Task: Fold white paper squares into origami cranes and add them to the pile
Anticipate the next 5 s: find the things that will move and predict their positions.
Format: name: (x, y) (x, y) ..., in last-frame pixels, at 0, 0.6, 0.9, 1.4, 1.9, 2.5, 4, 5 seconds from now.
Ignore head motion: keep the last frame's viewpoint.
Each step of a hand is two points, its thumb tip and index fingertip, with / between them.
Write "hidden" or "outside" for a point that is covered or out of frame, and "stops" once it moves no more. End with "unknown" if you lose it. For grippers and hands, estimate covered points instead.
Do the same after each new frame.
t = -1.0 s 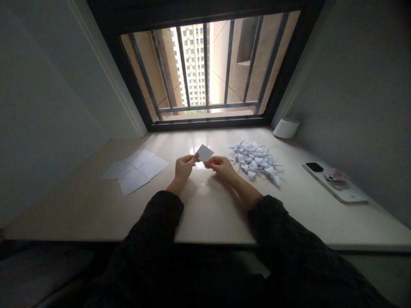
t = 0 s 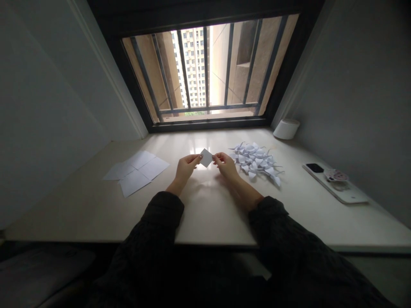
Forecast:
right hand: (213, 156)/(214, 159) (204, 168)/(205, 155) (205, 164)/(205, 154) (208, 158)/(209, 161) (214, 152)/(213, 159) (212, 156)/(211, 153) stops

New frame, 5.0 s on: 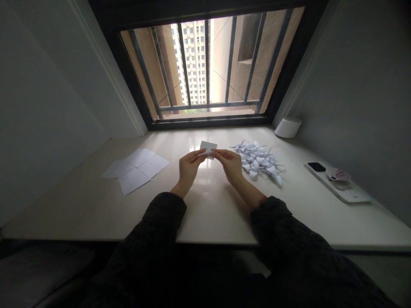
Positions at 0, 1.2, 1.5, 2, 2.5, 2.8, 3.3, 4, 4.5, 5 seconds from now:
folded white paper square: (209, 149) (210, 150) (210, 150) (209, 152) (209, 154) (208, 153) (208, 154) (213, 161) (207, 157) (204, 154)
left hand: (208, 156)/(205, 150) (207, 155)/(206, 149) (207, 155)/(205, 148) (208, 156)/(205, 152) (210, 156)/(210, 160) (208, 156)/(209, 160) (207, 156)/(209, 160) (210, 157)/(210, 161) (203, 153)/(204, 156) (201, 152)/(201, 157)
right hand: (212, 153)/(213, 150) (213, 153)/(215, 151) (213, 153)/(215, 151) (213, 154)/(224, 154) (214, 154)/(227, 157) (213, 156)/(218, 151) (213, 155)/(217, 153) (214, 153)/(211, 153) (210, 156)/(211, 149) (211, 157)/(212, 152)

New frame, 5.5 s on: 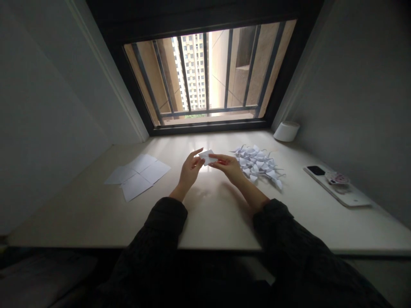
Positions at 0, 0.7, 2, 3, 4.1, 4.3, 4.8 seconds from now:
left hand: (205, 160)/(202, 150) (209, 169)/(206, 156) (204, 161)/(202, 161) (203, 160)/(200, 161) (204, 160)/(197, 157) (208, 164)/(205, 162) (209, 164)/(208, 166)

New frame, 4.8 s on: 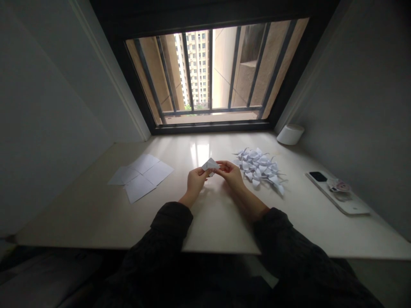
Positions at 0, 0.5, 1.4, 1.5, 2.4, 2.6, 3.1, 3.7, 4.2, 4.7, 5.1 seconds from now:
left hand: (213, 169)/(212, 170) (207, 165)/(208, 171) (207, 165)/(208, 170) (207, 165)/(206, 169) (208, 167)/(207, 164) (209, 167)/(207, 164) (208, 166)/(205, 164) (207, 165)/(204, 164) (207, 165)/(202, 165) (211, 167)/(199, 158) (211, 168)/(203, 160)
right hand: (214, 170)/(215, 164) (214, 170)/(213, 164) (216, 166)/(214, 165) (216, 165)/(214, 166) (214, 168)/(215, 165) (215, 167)/(215, 164) (215, 168)/(216, 163) (215, 167)/(215, 164) (216, 167)/(217, 164) (216, 166)/(224, 168) (216, 166)/(225, 170)

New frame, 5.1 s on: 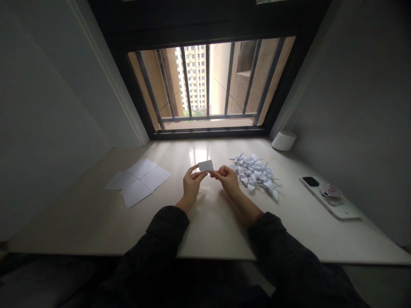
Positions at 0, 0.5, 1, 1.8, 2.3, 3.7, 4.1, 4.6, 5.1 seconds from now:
folded white paper square: (205, 166) (207, 166) (207, 168) (204, 170) (205, 179) (211, 168) stops
left hand: (207, 173)/(200, 165) (205, 171)/(203, 166) (206, 171)/(207, 174) (201, 170)/(203, 175) (204, 172)/(205, 169) stops
right hand: (212, 172)/(221, 175) (212, 171)/(222, 174) (209, 174)/(214, 168) (209, 176)/(210, 168) (209, 176)/(208, 174) (211, 172)/(209, 171) stops

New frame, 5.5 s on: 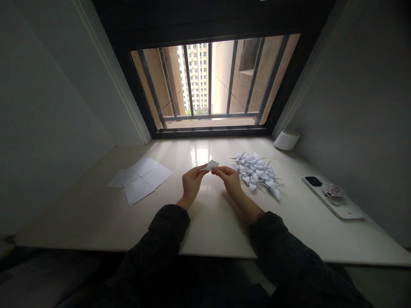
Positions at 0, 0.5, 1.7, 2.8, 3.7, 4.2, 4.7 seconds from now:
folded white paper square: (212, 165) (212, 165) (211, 166) (212, 168) (214, 168) (214, 175) (216, 176)
left hand: (208, 171)/(206, 165) (208, 169)/(206, 164) (210, 172)/(207, 166) (210, 171)/(212, 174) (211, 173)/(212, 176) (214, 176)/(214, 179) (213, 175)/(214, 180)

